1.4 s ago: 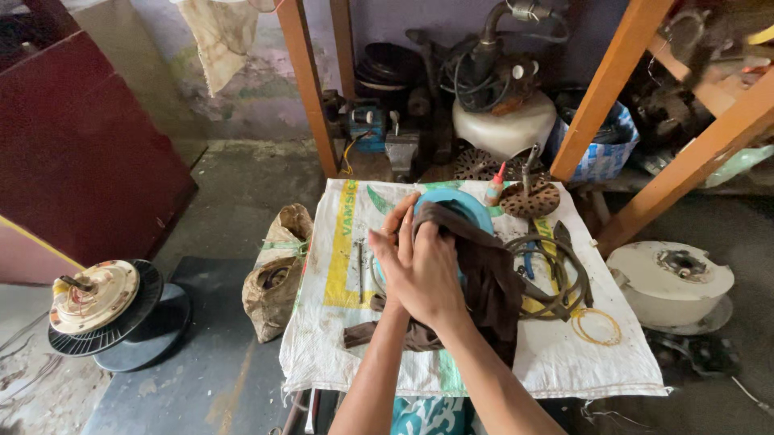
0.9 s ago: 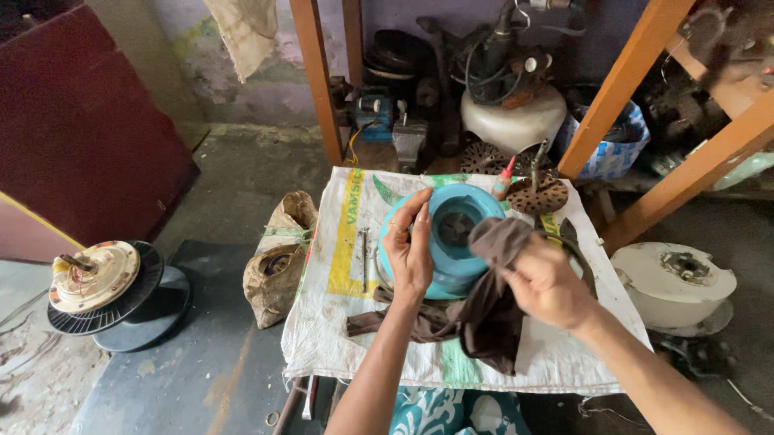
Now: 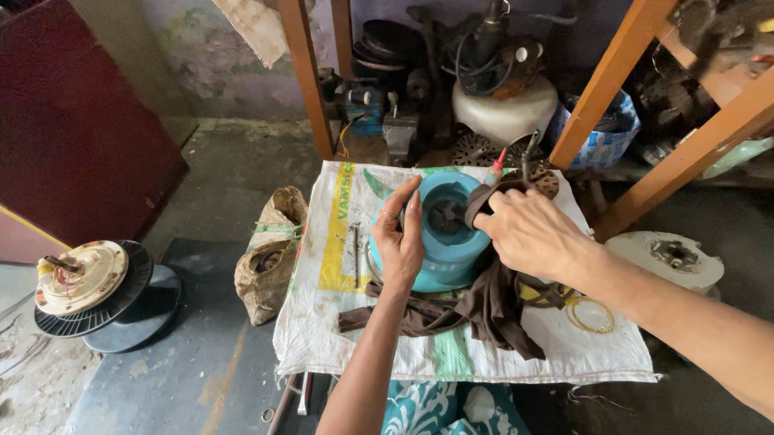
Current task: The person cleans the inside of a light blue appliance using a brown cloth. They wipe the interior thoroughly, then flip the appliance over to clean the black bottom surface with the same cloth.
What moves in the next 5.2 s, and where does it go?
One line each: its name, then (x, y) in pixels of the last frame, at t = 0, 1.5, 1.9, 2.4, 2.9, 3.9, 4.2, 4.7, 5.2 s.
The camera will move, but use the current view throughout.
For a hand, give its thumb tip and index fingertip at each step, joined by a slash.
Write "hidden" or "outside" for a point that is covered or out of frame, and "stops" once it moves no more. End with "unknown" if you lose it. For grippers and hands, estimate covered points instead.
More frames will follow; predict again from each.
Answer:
light blue mixer grinder base with black bottom: (435, 234) (438, 235) (436, 238) (435, 236) (433, 235) (436, 231) (427, 232) (431, 226) (435, 211)
brown cloth: (481, 294) (487, 308) (485, 309) (482, 313) (483, 323) (522, 314) (522, 294) (502, 294) (480, 299)
left hand: (415, 199)/(416, 181) (418, 204)/(421, 186) (418, 207)/(421, 187) (417, 204)/(418, 185) (409, 206)/(414, 186) (410, 202)/(416, 179) (408, 201)/(403, 171) (407, 184)/(413, 164) (392, 154)/(397, 142)
right hand: (499, 234)/(490, 230) (502, 267)/(486, 255) (516, 262)/(491, 241) (508, 259)/(499, 251) (461, 283)/(463, 269) (498, 221)/(491, 192) (433, 228)/(424, 186) (462, 179)/(462, 153) (440, 284)/(445, 256)

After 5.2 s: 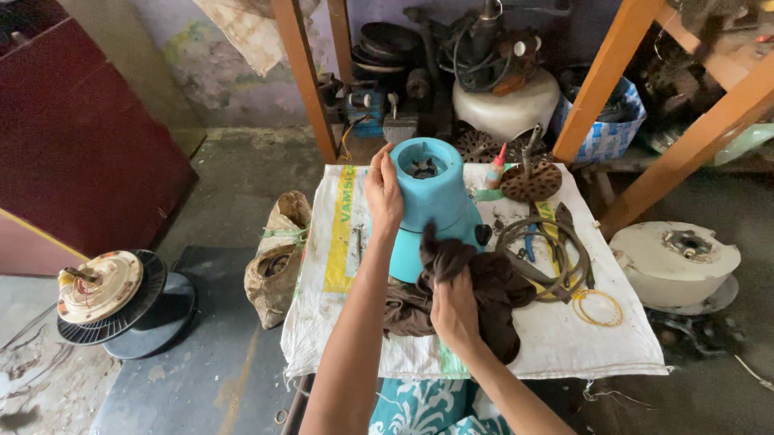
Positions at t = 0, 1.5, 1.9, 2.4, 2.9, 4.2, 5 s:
light blue mixer grinder base with black bottom: (432, 211) (433, 211) (442, 221) (423, 230) (427, 232) (432, 234) (432, 217)
brown cloth: (466, 296) (477, 298) (477, 298) (477, 298) (477, 298) (478, 326) (468, 324)
left hand: (386, 157)/(391, 145) (384, 162)/(373, 161) (383, 171)/(385, 168) (358, 191)/(365, 187) (442, 249)/(431, 171) (431, 246)/(435, 181) (471, 219)/(452, 159)
right hand: (440, 284)/(444, 255) (555, 182)/(508, 204) (569, 180)/(519, 197) (512, 188)/(467, 201) (492, 234)/(456, 225) (498, 284)/(517, 281) (481, 287)/(495, 260)

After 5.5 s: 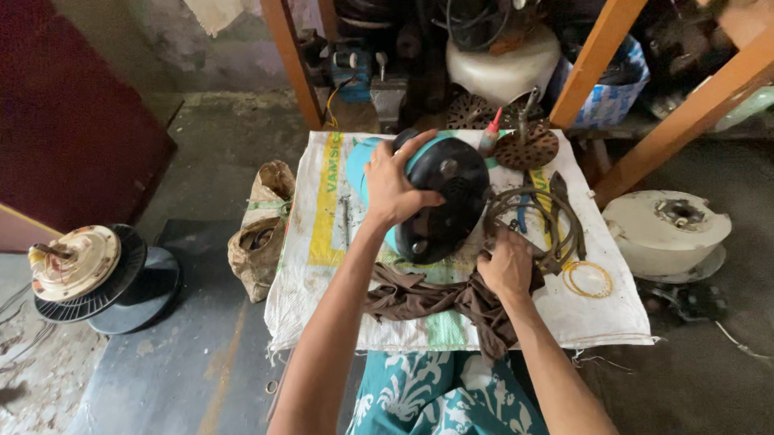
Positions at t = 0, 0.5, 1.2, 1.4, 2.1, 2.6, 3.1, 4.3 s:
light blue mixer grinder base with black bottom: (420, 193) (397, 203) (402, 203) (412, 201) (409, 204) (409, 201) (407, 203) (431, 189)
left hand: (439, 203)/(431, 133) (387, 233)/(360, 164) (397, 226)/(381, 154) (408, 220)/(400, 147) (380, 216)/(400, 143) (383, 208)/(393, 140) (376, 207)/(381, 146) (436, 169)/(409, 118)
right hand: (483, 253)/(497, 233) (474, 252)/(496, 225) (470, 248)/(486, 239) (469, 246)/(490, 231) (426, 219)/(463, 168) (432, 210)/(464, 168) (462, 213)/(465, 183) (485, 190)/(483, 181)

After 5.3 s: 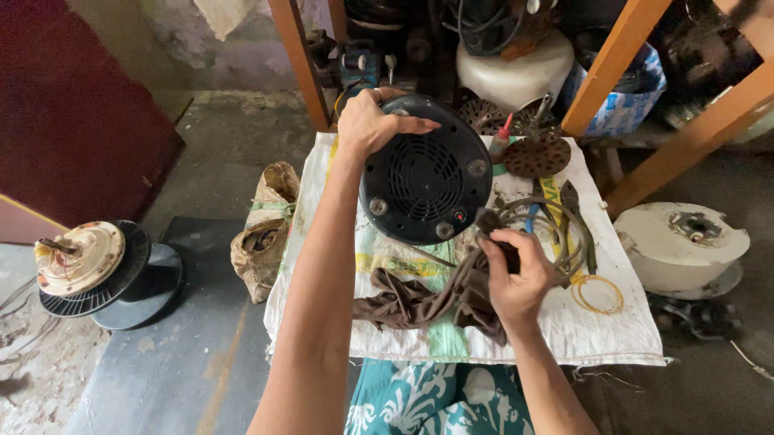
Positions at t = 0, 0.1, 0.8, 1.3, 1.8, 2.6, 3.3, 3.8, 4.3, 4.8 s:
light blue mixer grinder base with black bottom: (423, 170) (423, 173) (422, 177) (422, 174) (422, 174) (427, 178) (451, 198) (447, 201) (448, 195) (456, 204)
brown cloth: (450, 296) (427, 294) (419, 301) (413, 299) (425, 296) (418, 296) (448, 285) (459, 285) (457, 282) (463, 289)
left hand: (429, 128)/(401, 100) (430, 129)/(400, 100) (425, 133)/(399, 105) (421, 131)/(397, 103) (418, 131)/(396, 104) (426, 138)/(400, 105) (493, 187)/(465, 131) (481, 190)/(441, 135) (490, 178)/(431, 141) (473, 197)/(442, 129)
right hand: (488, 243)/(497, 238) (454, 232)/(463, 222) (463, 261)/(461, 256) (446, 257)/(442, 239) (470, 224)/(473, 202) (455, 236)/(458, 211) (489, 245)/(503, 226) (498, 257)/(500, 242) (502, 242)/(505, 226) (505, 244)/(532, 224)

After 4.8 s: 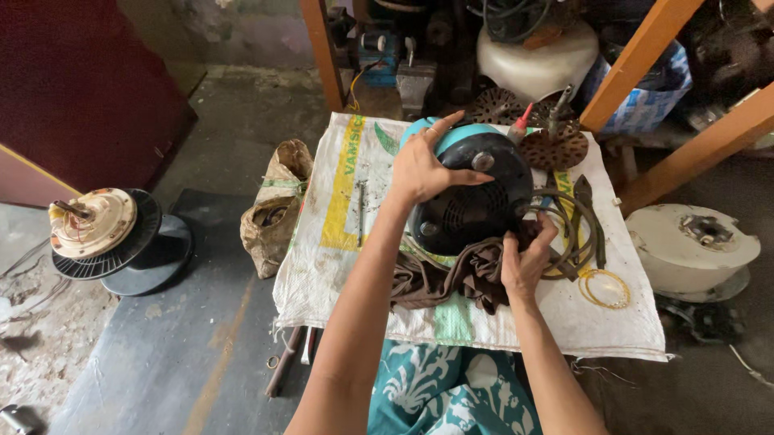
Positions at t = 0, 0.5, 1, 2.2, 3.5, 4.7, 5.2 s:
light blue mixer grinder base with black bottom: (467, 187) (464, 186) (458, 184) (464, 186) (455, 190) (451, 185) (455, 191)
brown cloth: (466, 273) (459, 272) (431, 256) (433, 275) (471, 276) (484, 290) (484, 290)
left hand: (485, 181)/(458, 110) (471, 185)/(451, 112) (462, 178)/(440, 113) (477, 177)/(453, 115) (454, 182)/(434, 119) (450, 181)/(428, 116) (446, 193)/(435, 121)
right hand: (511, 231)/(540, 213) (476, 261)/(513, 238) (429, 239)/(447, 198) (428, 272)/(424, 238) (482, 251)/(511, 210) (462, 253)/(477, 230) (467, 246)/(480, 240)

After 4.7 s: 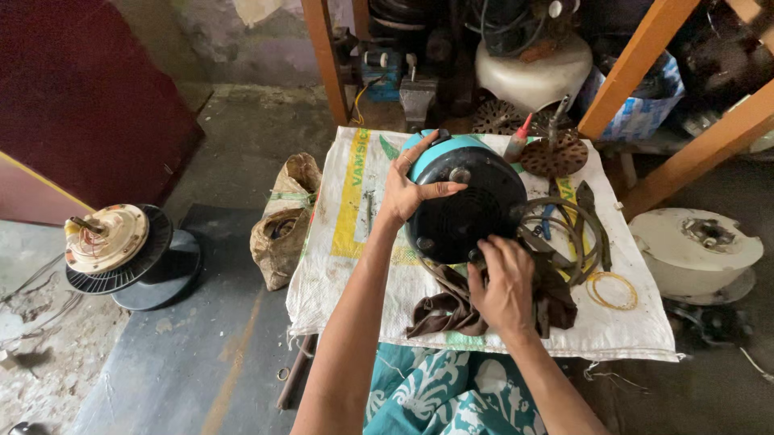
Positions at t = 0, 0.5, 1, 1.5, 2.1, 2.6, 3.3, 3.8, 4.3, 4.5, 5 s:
light blue mixer grinder base with black bottom: (461, 197) (464, 202) (456, 200) (461, 199) (442, 202) (441, 199) (470, 199) (467, 198) (453, 177) (451, 177) (445, 174)
left hand: (460, 192)/(437, 133) (456, 204)/(444, 138) (442, 209)/(414, 145) (448, 229)/(398, 178) (437, 193)/(415, 144) (434, 183)/(409, 144) (484, 185)/(466, 132) (463, 187)/(460, 128) (437, 152)/(435, 108) (434, 150)/(433, 107) (425, 145)/(433, 105)
right hand: (473, 262)/(487, 240) (477, 255)/(490, 249) (460, 241)/(507, 219) (463, 240)/(524, 215) (453, 247)/(492, 210) (446, 252)/(501, 218) (479, 237)/(514, 219) (474, 240)/(509, 219) (471, 250)/(496, 224) (471, 251)/(495, 226) (467, 259)/(476, 245)

